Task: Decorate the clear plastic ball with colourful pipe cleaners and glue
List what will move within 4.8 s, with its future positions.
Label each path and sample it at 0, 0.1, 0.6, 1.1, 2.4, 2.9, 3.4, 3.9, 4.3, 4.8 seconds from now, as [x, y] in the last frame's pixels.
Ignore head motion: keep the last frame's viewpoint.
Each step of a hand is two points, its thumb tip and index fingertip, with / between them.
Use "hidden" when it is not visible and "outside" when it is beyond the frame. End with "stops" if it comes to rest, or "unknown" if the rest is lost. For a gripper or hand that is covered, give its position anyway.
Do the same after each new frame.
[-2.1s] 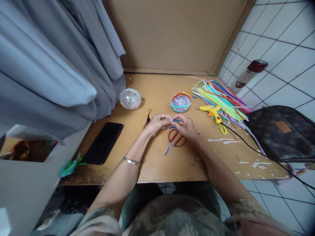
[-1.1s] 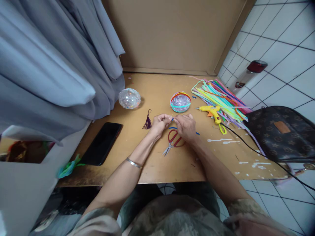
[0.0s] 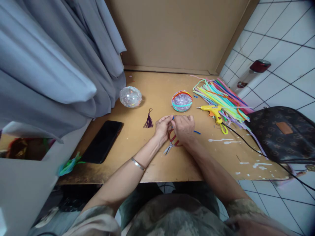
right hand: [170, 119]/[173, 122] [171, 118]/[173, 122] [173, 120]/[174, 120] [175, 120]/[174, 119] [175, 118]/[174, 123] [172, 120]/[174, 123] [174, 120]/[175, 122] [174, 121]/[174, 124] [179, 117]/[177, 121] [173, 121]/[173, 126]

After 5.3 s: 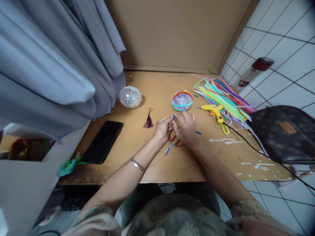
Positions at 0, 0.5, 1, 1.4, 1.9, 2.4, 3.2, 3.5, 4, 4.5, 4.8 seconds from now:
right hand: [173, 120]/[173, 116] [173, 119]/[173, 118] [175, 119]/[175, 117] [175, 119]/[174, 118] [178, 116]/[176, 115] [178, 117]/[177, 120] [173, 120]/[174, 123] [174, 120]/[175, 121] [175, 119]/[176, 118] [175, 118]/[173, 118] [178, 117]/[176, 118]

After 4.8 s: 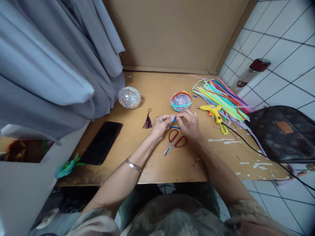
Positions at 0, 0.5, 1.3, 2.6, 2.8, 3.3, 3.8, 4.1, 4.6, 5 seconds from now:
short blue pipe cleaner coil: [175, 119] [173, 119] hidden [168, 115] [170, 116] [171, 113] [174, 111] [176, 111] stops
yellow hot glue gun: [212, 111] [212, 111] [212, 111] [213, 109] [213, 110] [224, 106] [205, 110] [200, 112] stops
left hand: [177, 115]/[170, 123] [176, 114]/[169, 122] [169, 111]/[164, 121] [171, 111]/[165, 117] [172, 111]/[165, 117] [172, 106]/[167, 113] [176, 107]/[171, 113] [177, 107]/[173, 114] stops
right hand: [177, 117]/[175, 119] [175, 118]/[173, 121] [170, 126]/[165, 117] [210, 113]/[218, 113] [208, 112]/[216, 113] [218, 109]/[223, 109] [202, 114]/[205, 113] [197, 116]/[200, 116] stops

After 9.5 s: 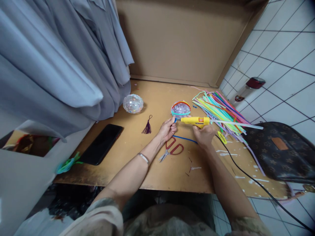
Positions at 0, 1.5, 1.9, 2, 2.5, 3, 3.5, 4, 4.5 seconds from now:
short blue pipe cleaner coil: [176, 121] [179, 123] [180, 124] stops
yellow hot glue gun: [197, 121] [205, 121] stops
left hand: [177, 116]/[173, 122] [182, 119]/[176, 125] [182, 119]/[176, 127] stops
right hand: [195, 126]/[198, 128] [206, 123]/[210, 125] [187, 125]/[183, 124] [187, 125]/[183, 124] [186, 126]/[182, 125] [185, 126]/[181, 127] [183, 127]/[180, 127] stops

